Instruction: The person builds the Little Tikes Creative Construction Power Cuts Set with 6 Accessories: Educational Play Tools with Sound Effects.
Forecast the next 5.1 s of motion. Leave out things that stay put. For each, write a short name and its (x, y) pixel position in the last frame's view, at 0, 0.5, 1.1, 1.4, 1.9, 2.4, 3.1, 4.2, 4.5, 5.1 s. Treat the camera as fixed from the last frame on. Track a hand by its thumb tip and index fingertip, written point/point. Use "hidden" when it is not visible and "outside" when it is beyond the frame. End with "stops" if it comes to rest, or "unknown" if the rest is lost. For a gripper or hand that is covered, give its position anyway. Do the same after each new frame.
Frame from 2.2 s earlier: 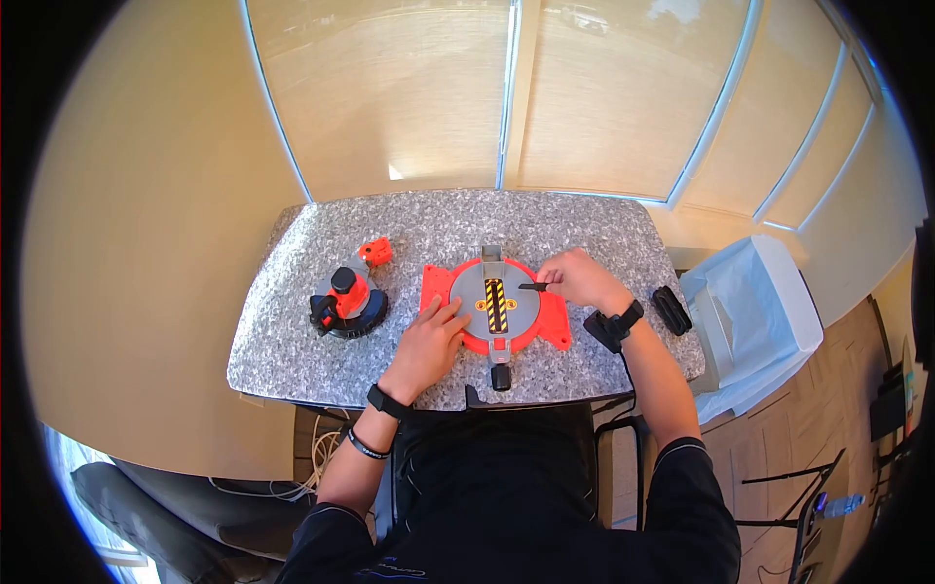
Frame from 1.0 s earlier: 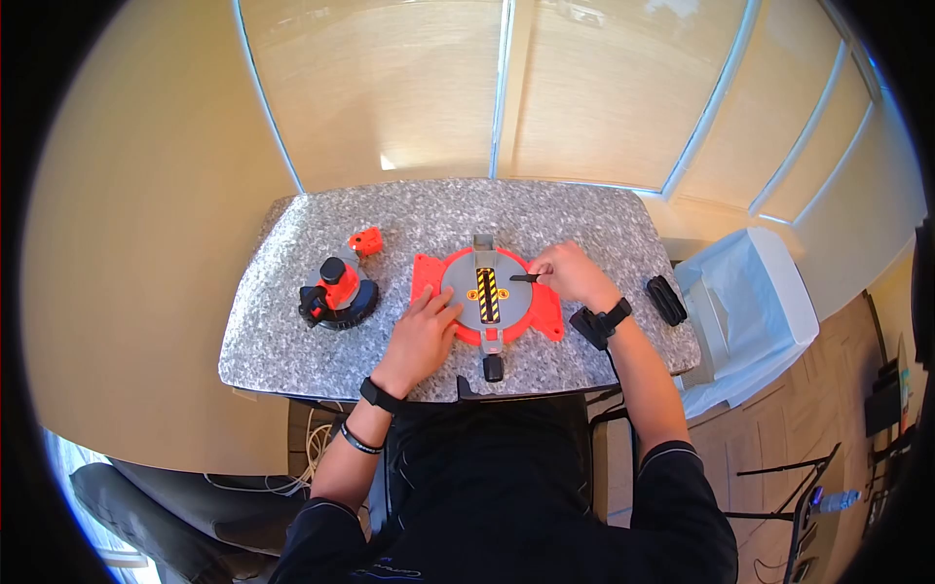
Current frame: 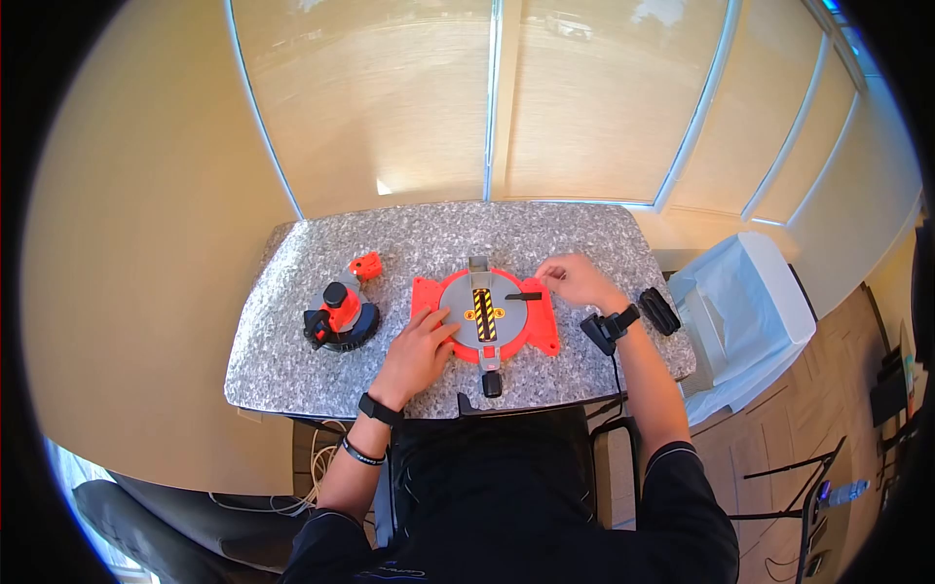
small black plastic fence piece: hidden (584, 287) (581, 286) (581, 286) (566, 269) (509, 313) (489, 333) (442, 296) stops
left hand: (448, 343)/(455, 322) (444, 340)/(446, 317) (438, 336)/(438, 304) (438, 336)/(437, 303) (446, 337)/(446, 305) (486, 334)/(489, 308) (481, 338)/(485, 324) (422, 292)/(424, 287) stops
right hand: (543, 278)/(539, 274) (580, 285)/(588, 278) (581, 294)/(590, 280) (581, 295)/(588, 283) (569, 286)/(568, 267) (515, 322)/(506, 298) (500, 344)/(488, 320) (516, 356)/(512, 332) stops

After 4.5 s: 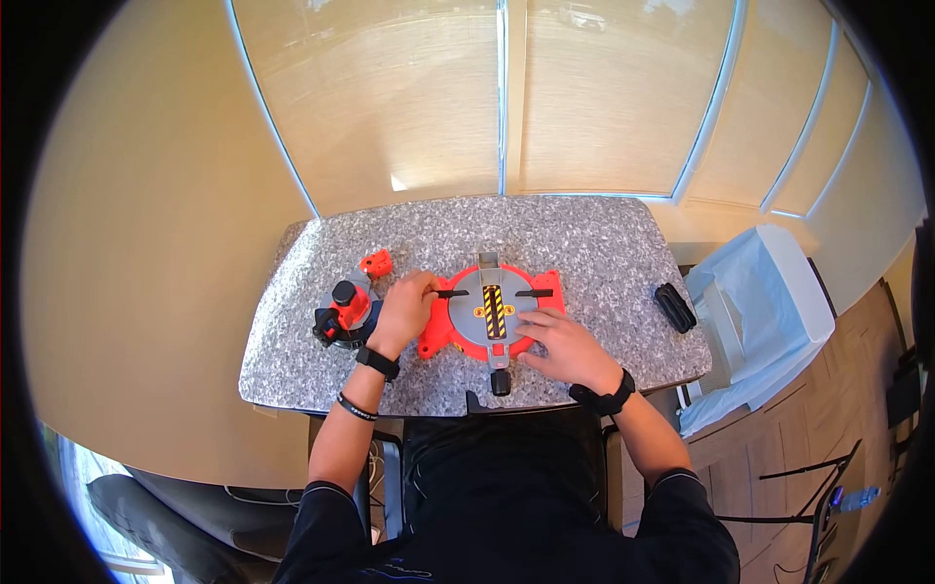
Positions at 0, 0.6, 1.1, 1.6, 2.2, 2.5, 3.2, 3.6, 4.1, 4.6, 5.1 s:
red and black toy saw head: (352, 307) (352, 307) (352, 307) (352, 307) (352, 307) (352, 307) (352, 306) (353, 306) (348, 302) (341, 298) (431, 306)
left hand: (432, 291)/(433, 285) (433, 291)/(434, 289) (435, 292)/(433, 291) (435, 292)/(435, 289) (435, 310)/(436, 285) (383, 305)/(379, 286) (327, 331)/(312, 313) (331, 333)/(324, 324) (315, 318)/(309, 321) (302, 307)/(297, 294) (368, 328)/(380, 313)
right hand: (525, 355)/(521, 329) (524, 356)/(521, 330) (524, 357)/(519, 329) (523, 359)/(518, 329) (523, 357)/(519, 329) (522, 358)/(520, 330) (522, 357)/(520, 329) (523, 358)/(520, 330) (524, 356)/(522, 329) (523, 355)/(521, 329) (519, 329)/(520, 286)

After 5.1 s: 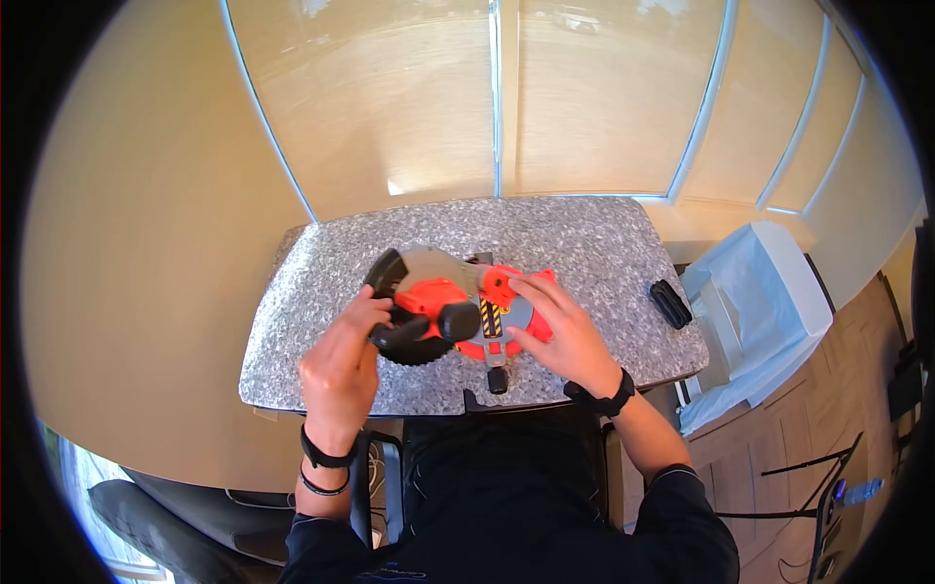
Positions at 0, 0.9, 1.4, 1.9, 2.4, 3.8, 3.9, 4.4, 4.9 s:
red and black toy saw head: (427, 302) (498, 317) (561, 268) (537, 203) (497, 210) (507, 243) (508, 246) (505, 253) (506, 253)
left hand: (365, 325)/(377, 309) (480, 356)/(495, 321) (445, 309)/(441, 277) (477, 347)/(481, 314) stops
right hand: (514, 325)/(514, 283) (524, 331)/(525, 295) (540, 293)/(541, 267) (513, 233)/(512, 210) (481, 239)/(483, 220) (501, 263)/(498, 256) (503, 264)/(499, 257) (494, 258)/(485, 248) (517, 273)/(516, 267)

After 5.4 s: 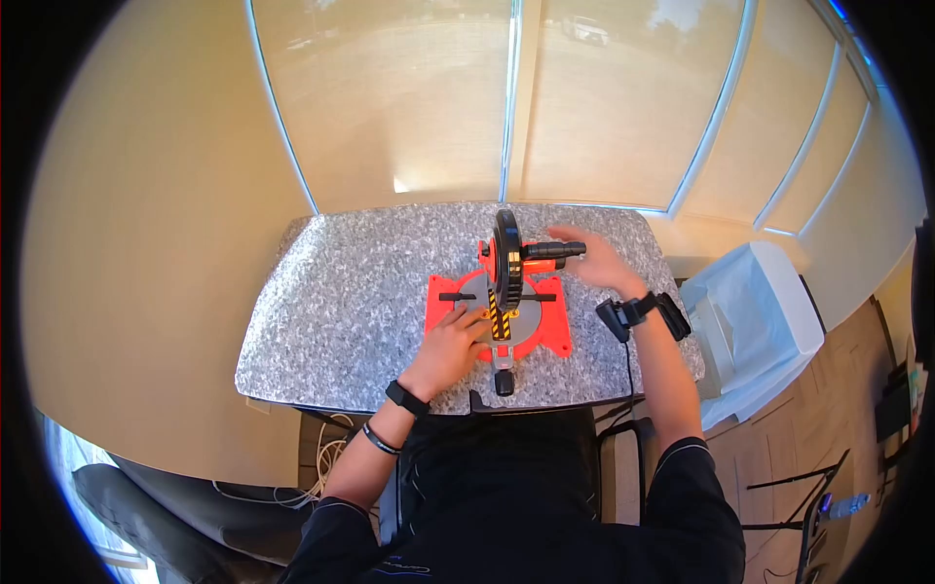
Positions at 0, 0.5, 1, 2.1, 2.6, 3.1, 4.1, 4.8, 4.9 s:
red and black toy saw head: (516, 258) (516, 261) (516, 283) (514, 303) (513, 301) (515, 280) (516, 271) (514, 298) (514, 301)
right hand: (555, 257)/(549, 229) (565, 258)/(561, 241) (562, 301)/(560, 285) (553, 348)/(551, 336) (553, 343)/(552, 330) (561, 295)/(558, 280) (561, 279)/(560, 263) (555, 338)/(552, 323) (552, 344)/(551, 331)

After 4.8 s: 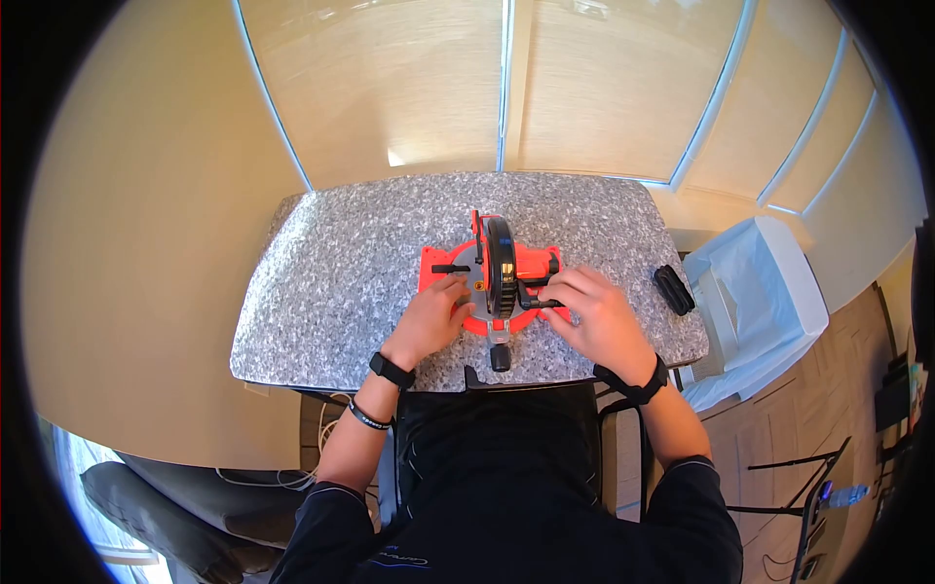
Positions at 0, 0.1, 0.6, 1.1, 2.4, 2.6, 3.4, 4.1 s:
red and black toy saw head: (508, 269) (509, 272) (508, 275) (509, 271) (510, 239) stops
black toy dust bag: (673, 289) (673, 289) (673, 289) (673, 289) (673, 289) (672, 289) (672, 282) (589, 305)
left hand: (470, 303)/(466, 294) (469, 303)/(465, 294) (469, 304)/(465, 295) (469, 305)/(465, 295) (469, 306)/(466, 290) (465, 306)/(465, 286) (426, 319)/(428, 298) (460, 331)/(456, 294)
right hand: (552, 311)/(549, 295) (549, 317)/(548, 303) (549, 320)/(548, 311) (549, 312)/(548, 298) (653, 269)/(663, 262) (667, 287)/(680, 279) (677, 301)/(684, 291) (617, 332)/(618, 311)

